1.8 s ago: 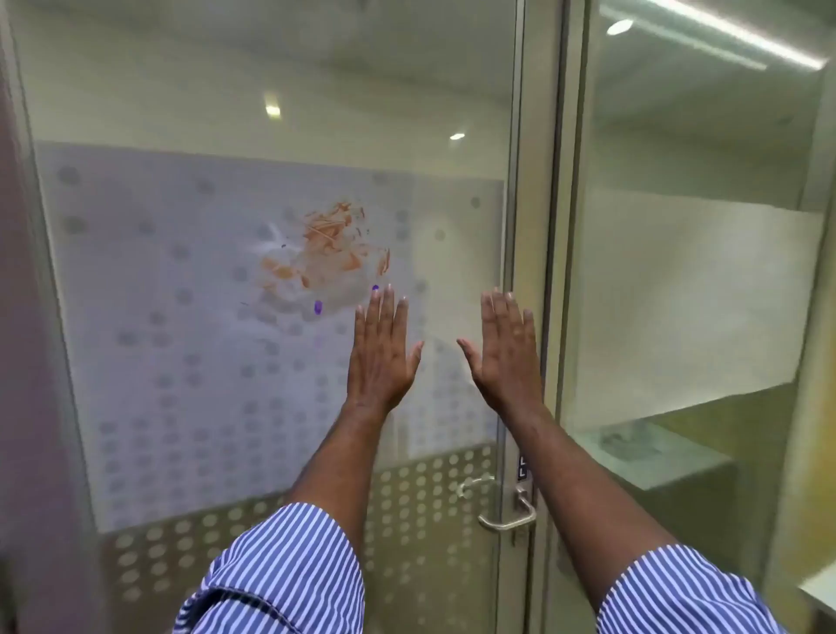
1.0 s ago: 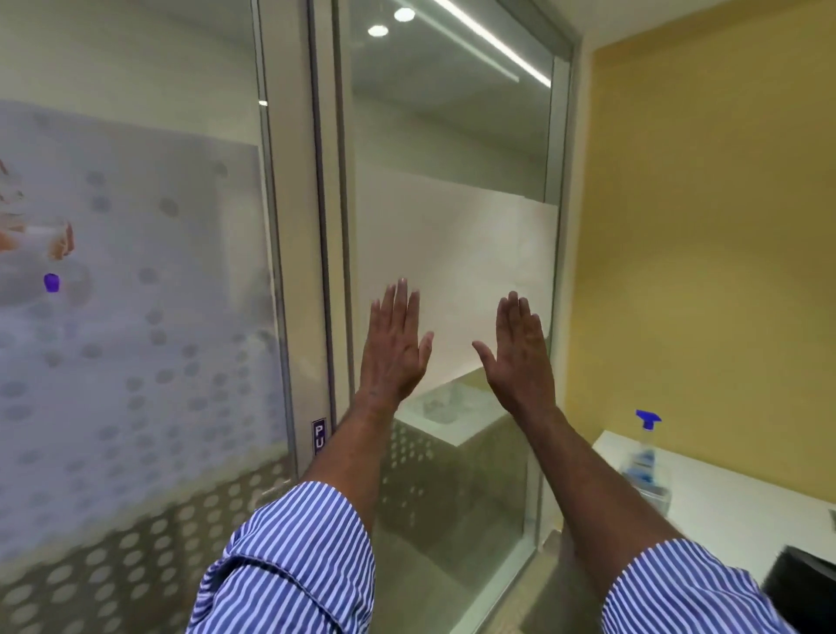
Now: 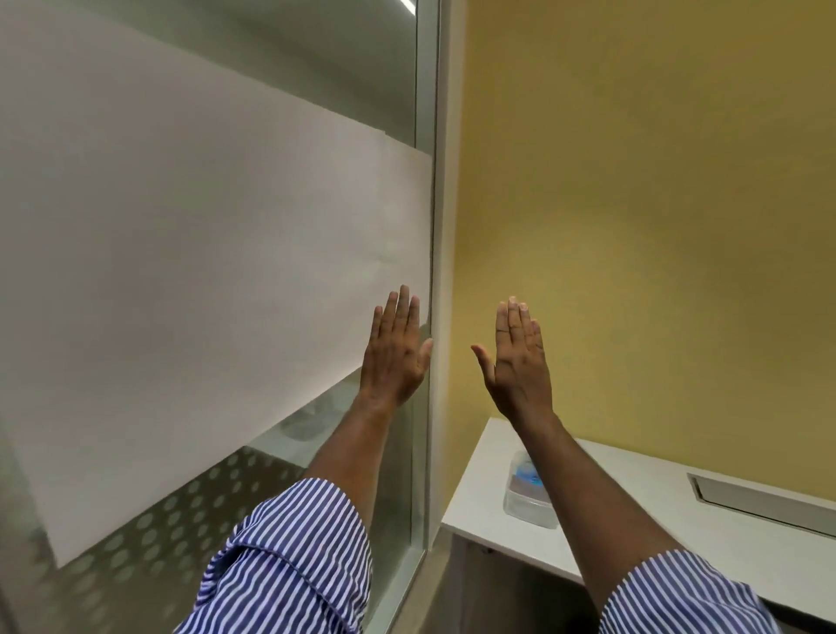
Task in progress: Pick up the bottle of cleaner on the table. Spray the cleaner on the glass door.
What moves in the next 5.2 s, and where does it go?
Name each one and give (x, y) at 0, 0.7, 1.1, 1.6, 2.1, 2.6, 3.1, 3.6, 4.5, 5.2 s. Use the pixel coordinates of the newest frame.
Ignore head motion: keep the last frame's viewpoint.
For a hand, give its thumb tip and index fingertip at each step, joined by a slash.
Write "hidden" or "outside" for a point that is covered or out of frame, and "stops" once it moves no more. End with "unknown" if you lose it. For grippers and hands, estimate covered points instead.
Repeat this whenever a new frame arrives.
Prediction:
spray bottle with blue trigger head: (526, 467) (526, 467) (526, 467) (526, 467) (526, 467) (534, 453) (534, 448) (543, 419) (535, 374) (464, 402)
left hand: (429, 337)/(412, 299) (491, 353)/(482, 325) (518, 376)/(507, 353) (520, 417)/(509, 400) (532, 438)/(522, 422) (538, 442)/(532, 434) (537, 436)/(531, 428) (542, 417)/(538, 414) (531, 364)/(526, 380) (441, 409)/(450, 414)
right hand: (476, 342)/(505, 306) (524, 351)/(546, 332) (550, 367)/(562, 354) (550, 411)/(566, 395) (535, 427)/(545, 415) (526, 415)/(531, 418) (532, 414)/(527, 408) (549, 373)/(543, 371) (541, 325)/(535, 325) (473, 355)/(461, 351)

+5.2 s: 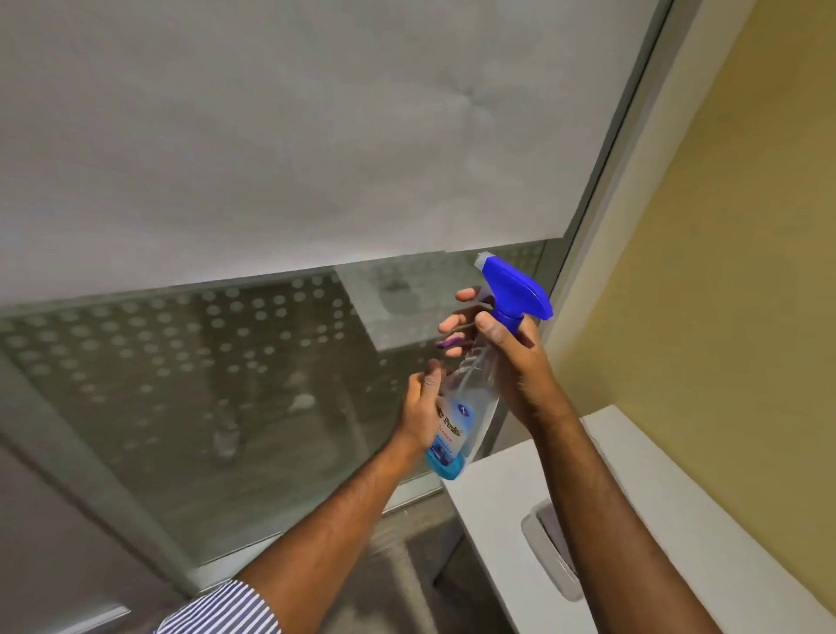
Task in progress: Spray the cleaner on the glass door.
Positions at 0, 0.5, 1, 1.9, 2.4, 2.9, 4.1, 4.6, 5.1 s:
spray bottle with blue trigger head: (475, 376) (282, 428) outside hidden hidden hidden hidden hidden hidden
left hand: (433, 367)/(443, 382) (226, 415)/(277, 416) outside unknown
right hand: (476, 315)/(460, 298) (187, 381)/(184, 351) unknown

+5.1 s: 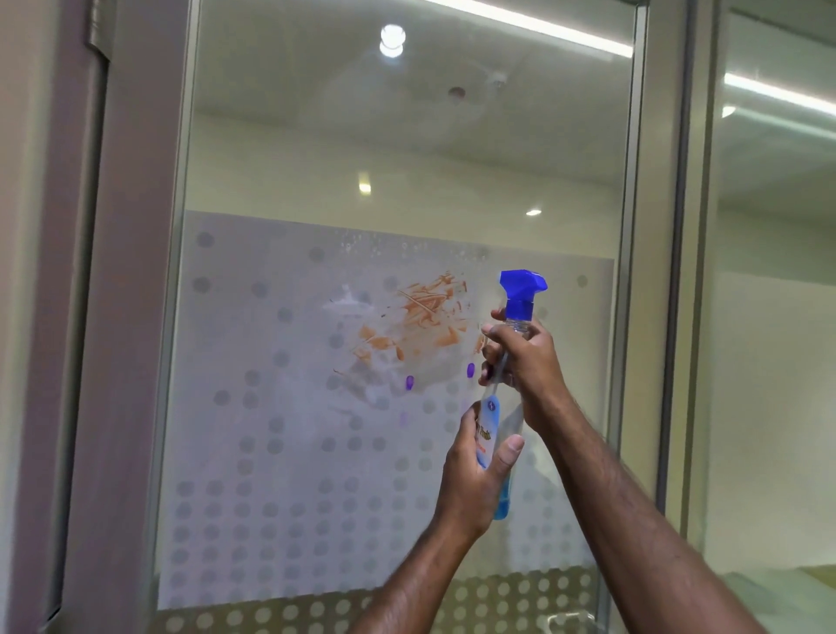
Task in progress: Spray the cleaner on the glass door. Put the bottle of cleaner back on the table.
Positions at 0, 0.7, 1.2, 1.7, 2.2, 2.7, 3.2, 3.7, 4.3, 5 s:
spray bottle with blue trigger head: (506, 395) (519, 498) (687, 587) outside outside outside outside outside outside outside
left hand: (517, 431)/(492, 398) (536, 545)/(507, 497) outside/(654, 576) outside outside outside outside outside outside outside
right hand: (486, 326)/(491, 317) (500, 431)/(503, 411) (653, 498)/(658, 471) outside outside outside outside outside outside outside

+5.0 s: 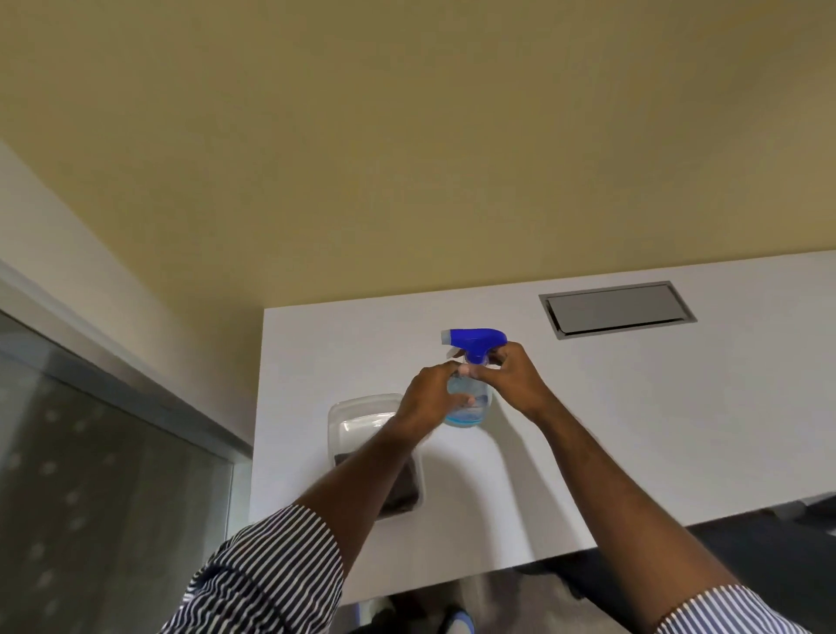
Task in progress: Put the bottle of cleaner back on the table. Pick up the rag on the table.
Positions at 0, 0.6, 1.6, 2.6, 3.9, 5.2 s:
folded gray rag: (396, 485) (396, 485) (396, 485) (379, 478) (375, 477) (368, 475)
left hand: (480, 398)/(466, 379) (475, 407)/(468, 396) (367, 444)/(365, 420) (354, 451)/(346, 460) (350, 466)/(343, 459) (325, 473)/(329, 456)
right hand: (465, 370)/(467, 355) (468, 394)/(470, 372) (458, 472)/(453, 457) (397, 453)/(404, 442) stops

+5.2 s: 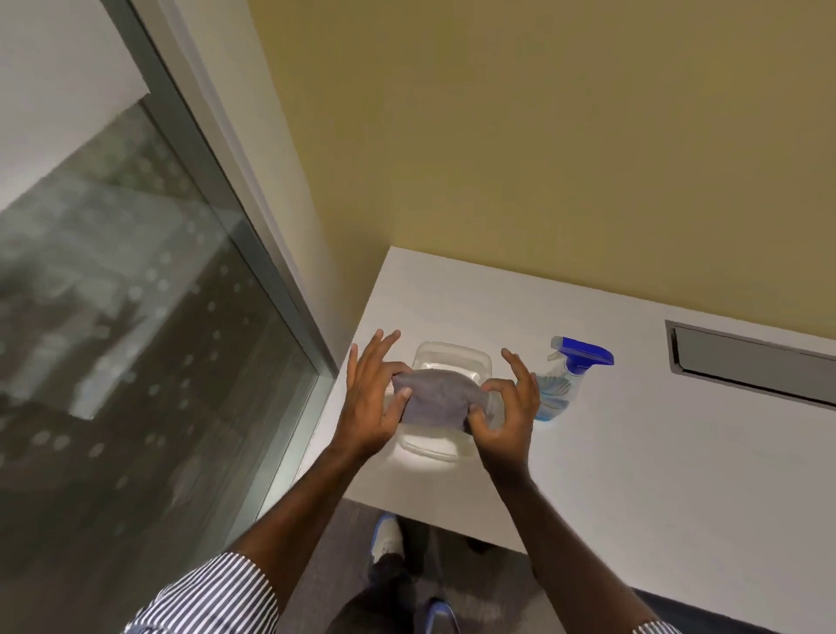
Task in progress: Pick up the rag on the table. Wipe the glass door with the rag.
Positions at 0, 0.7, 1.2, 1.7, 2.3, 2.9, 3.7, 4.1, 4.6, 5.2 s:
folded gray rag: (439, 399) (206, 572) outside hidden hidden hidden hidden hidden hidden hidden
left hand: (405, 380)/(412, 370) (136, 615)/(138, 589) unknown
right hand: (471, 396)/(478, 390) (267, 513)/(250, 494) outside unknown

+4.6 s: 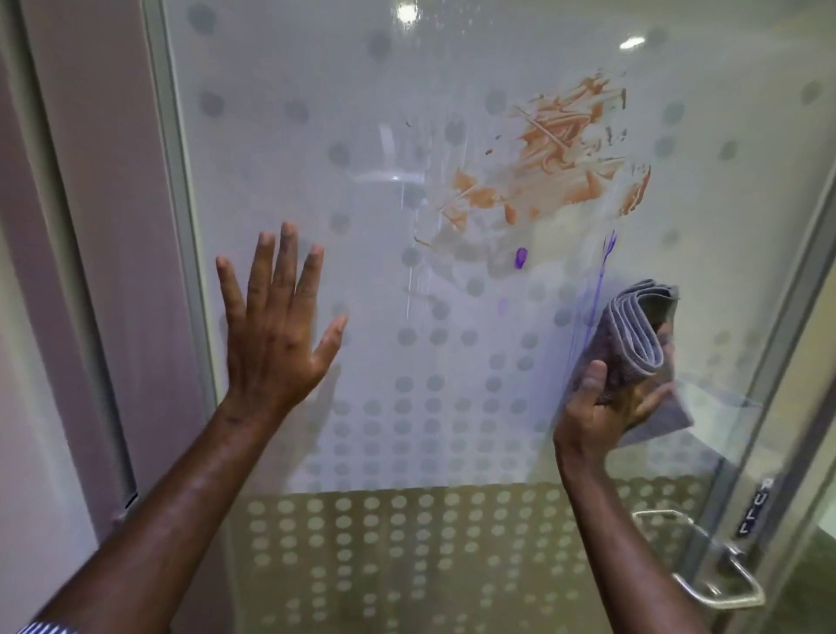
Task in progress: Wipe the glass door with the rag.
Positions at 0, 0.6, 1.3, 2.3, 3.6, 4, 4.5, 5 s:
folded gray rag: (639, 356) (404, 370) (446, 360) (511, 350) (656, 204) (463, 127) (670, 106) (408, 117)
left hand: (337, 310)/(305, 243) (312, 298)/(304, 244) (308, 301)/(303, 246) (303, 303)/(304, 247) (283, 207)/(247, 126) (283, 207)/(248, 125) (282, 210)/(247, 126) (262, 201)/(239, 126)
right hand: (605, 356)/(657, 347) (350, 424)/(357, 346) (397, 364)/(390, 323) (465, 358)/(460, 328) (624, 194)/(644, 153) (379, 152)/(395, 81) (629, 103)/(667, 37) (337, 148)/(324, 92)

